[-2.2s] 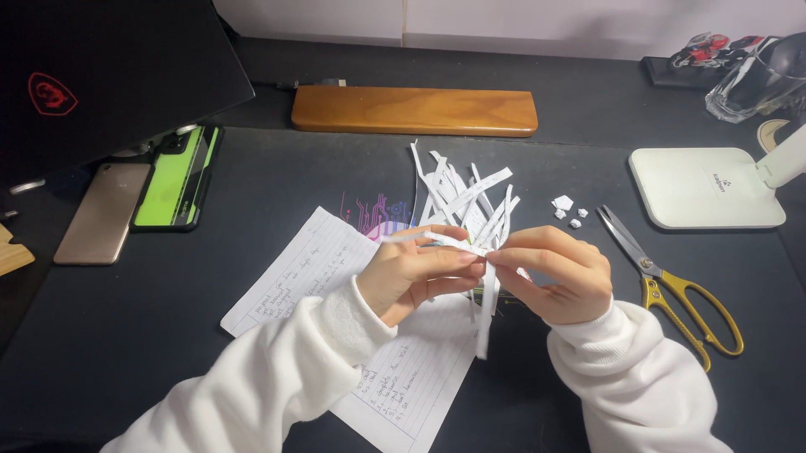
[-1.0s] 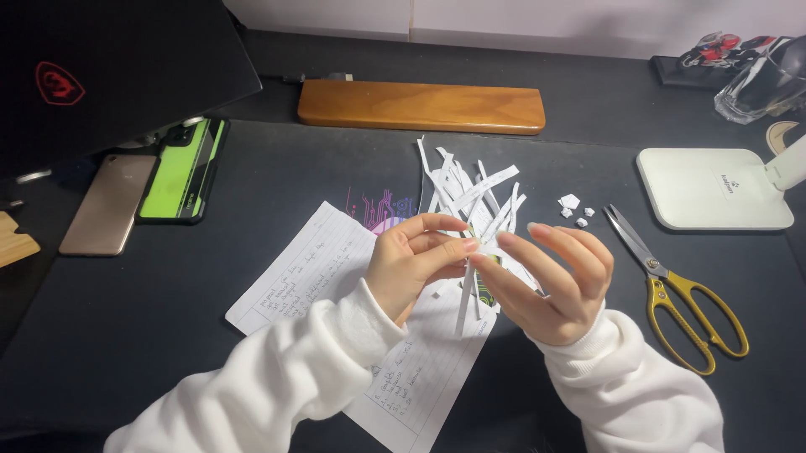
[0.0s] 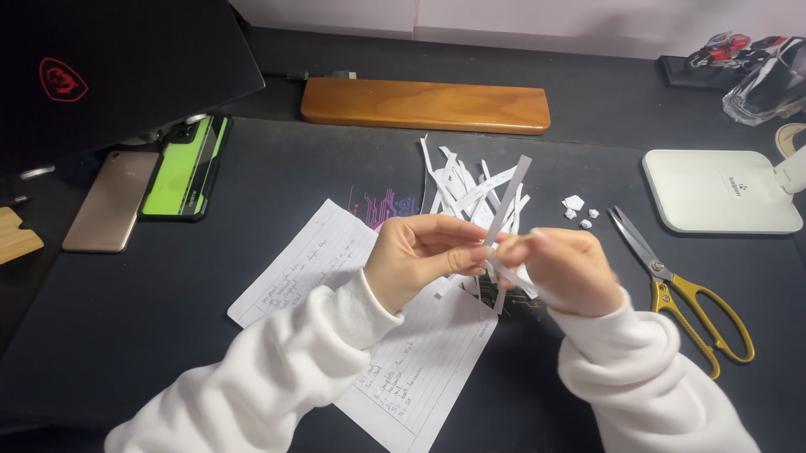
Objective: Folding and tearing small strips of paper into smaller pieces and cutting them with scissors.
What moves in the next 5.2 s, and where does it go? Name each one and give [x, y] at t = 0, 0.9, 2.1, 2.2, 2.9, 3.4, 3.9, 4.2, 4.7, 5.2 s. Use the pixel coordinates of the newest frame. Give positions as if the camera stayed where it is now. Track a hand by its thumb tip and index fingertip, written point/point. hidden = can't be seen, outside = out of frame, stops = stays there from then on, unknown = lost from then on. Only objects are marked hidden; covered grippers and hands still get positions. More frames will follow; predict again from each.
white paper strip: [491, 249] [485, 246] [491, 244] [493, 244] [493, 251] [476, 239] [481, 242] [484, 240] stops
left hand: [488, 254]/[488, 236] [482, 253]/[479, 234] [480, 244]/[490, 230] [479, 248]/[490, 232] [483, 247]/[481, 234] [475, 238]/[474, 225] [481, 242]/[477, 230] [481, 245]/[478, 234] [475, 234]/[473, 226] [482, 239]/[482, 229]
right hand: [532, 234]/[510, 260] [482, 252]/[490, 234] [503, 253]/[501, 245] [508, 252]/[504, 245] [514, 237]/[530, 193] [471, 253]/[472, 247] [484, 243]/[486, 245] [489, 246]/[493, 243] [503, 244]/[520, 193] [493, 241]/[489, 239]

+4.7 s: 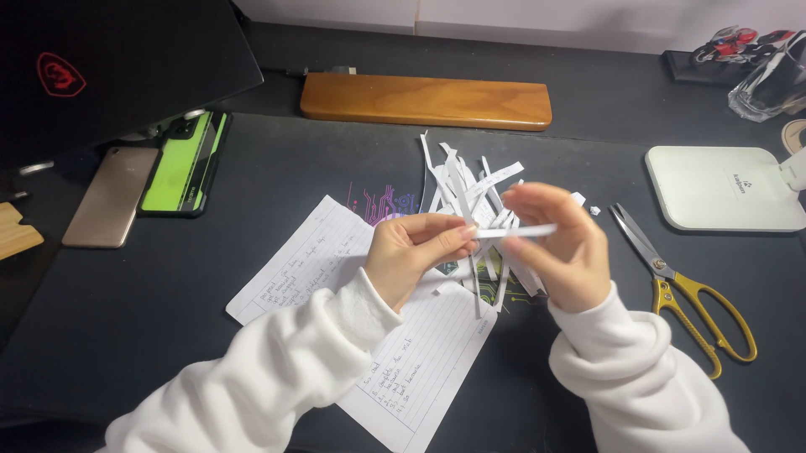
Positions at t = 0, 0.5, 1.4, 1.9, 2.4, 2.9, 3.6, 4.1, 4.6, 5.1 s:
white paper strip: [482, 233] [485, 234] [482, 243] [481, 252] [480, 248] [479, 245] [482, 243] [501, 250] [501, 260] [495, 268]
left hand: [472, 230]/[471, 222] [479, 236]/[480, 226] [483, 248]/[479, 233] [481, 253]/[474, 238] [477, 247]/[470, 237] [477, 250]/[470, 241] [479, 249]/[474, 238] [463, 231]/[493, 232] [485, 249]/[497, 240] [496, 291]/[497, 255]
right hand: [500, 240]/[518, 189] [491, 237]/[487, 236] [486, 246]/[485, 236] [492, 250]/[485, 252] [478, 259]/[485, 241] [474, 260]/[481, 238] [477, 252]/[481, 235] [504, 256]/[503, 255] [504, 267]/[499, 270] [497, 276]/[494, 279]

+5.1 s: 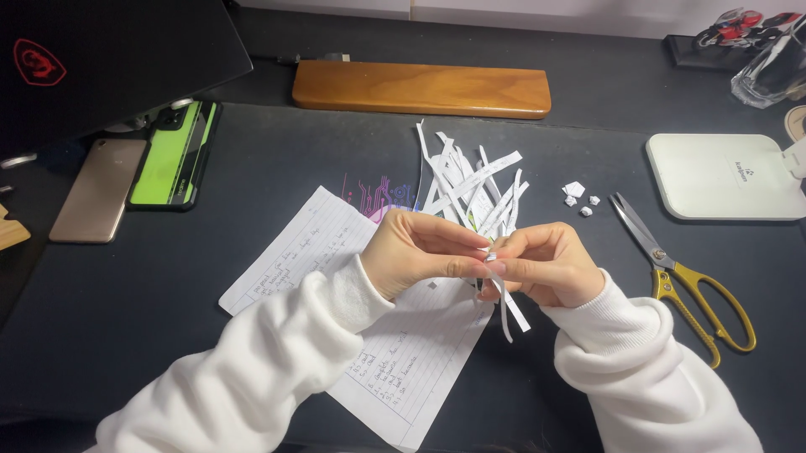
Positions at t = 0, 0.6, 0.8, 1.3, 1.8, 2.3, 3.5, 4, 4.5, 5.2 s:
white paper strip: [491, 258] [487, 253] [483, 242] [480, 231] [478, 223] [478, 225] [475, 229] [484, 228] [476, 229] [486, 231]
left hand: [492, 281]/[493, 244] [490, 253]/[491, 234] [481, 245]/[479, 228] [473, 228]/[474, 219] [464, 215]/[471, 215] [476, 228]/[474, 221] [471, 217]/[473, 217] [475, 221]/[475, 216] [477, 227]/[474, 216] [498, 245]/[489, 219]
right hand: [494, 266]/[490, 269] [479, 259]/[479, 255] [471, 264]/[475, 246] [496, 241]/[497, 198] [485, 238]/[492, 221] [475, 236]/[482, 230] [486, 233]/[472, 239] [505, 238]/[519, 215] [476, 232]/[476, 229] [479, 235]/[479, 218]

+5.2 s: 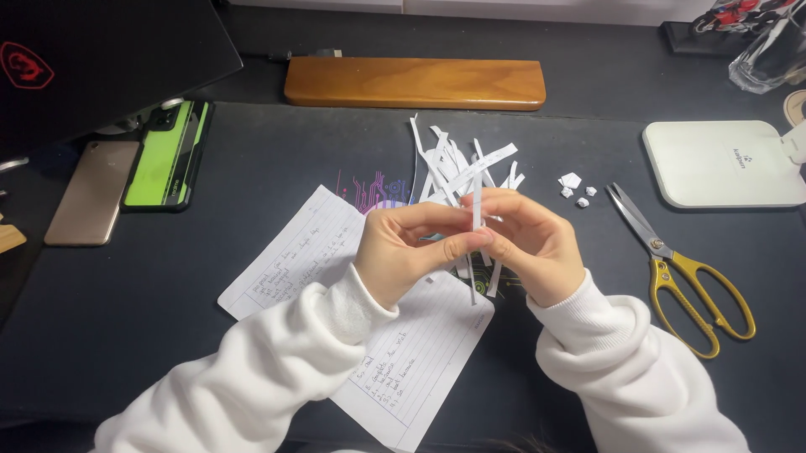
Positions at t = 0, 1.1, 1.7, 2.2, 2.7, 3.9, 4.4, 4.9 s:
left hand: [490, 240]/[481, 213] [475, 232]/[475, 221] [470, 221]/[470, 218] [465, 219]/[465, 217] [464, 221]/[466, 214] [473, 228]/[467, 219] [484, 242]/[471, 220] [471, 226]/[467, 221]
right hand: [472, 231]/[471, 213] [481, 231]/[482, 226] [484, 225]/[479, 216] [481, 231]/[471, 229] [481, 235]/[476, 234] [475, 230]/[473, 231] [476, 238]/[479, 225] [500, 219]/[488, 209]

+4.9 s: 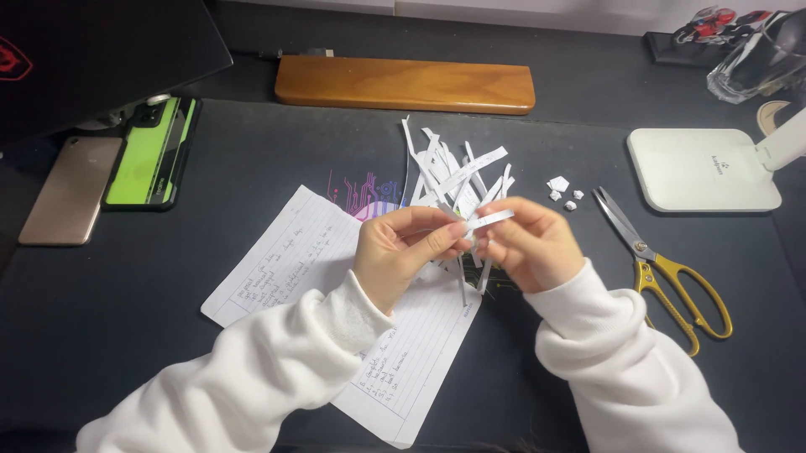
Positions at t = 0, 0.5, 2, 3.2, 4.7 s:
white paper strip: [472, 225] [464, 240] [463, 228] [461, 235] [473, 234]
left hand: [464, 226]/[461, 221] [469, 242]/[468, 229] [458, 229]/[464, 213] [465, 228]/[461, 219] [478, 244]/[470, 230]
right hand: [492, 219]/[480, 210] [469, 238]/[471, 231] [478, 234]/[471, 236] [466, 242]/[465, 235] [476, 243]/[479, 234]

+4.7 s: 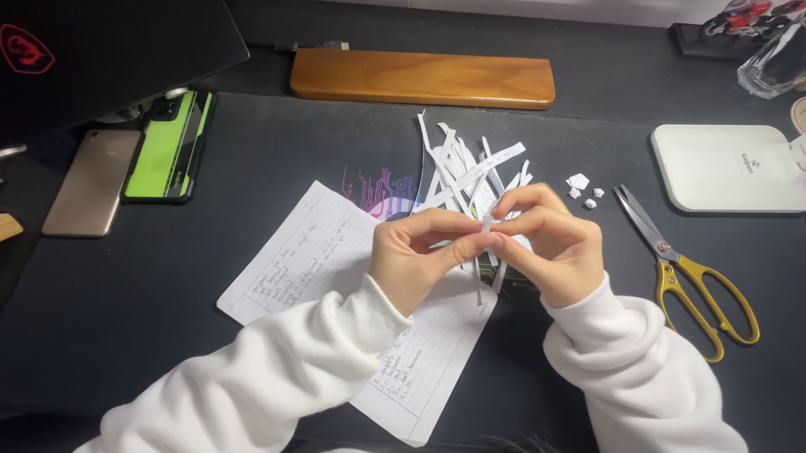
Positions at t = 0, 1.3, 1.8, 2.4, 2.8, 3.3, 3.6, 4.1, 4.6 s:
left hand: [491, 241]/[483, 226] [480, 229]/[485, 223] [477, 229]/[487, 215] [478, 227]/[477, 219] [479, 226]/[477, 219] [483, 226]/[483, 220] [485, 233]/[483, 221] stops

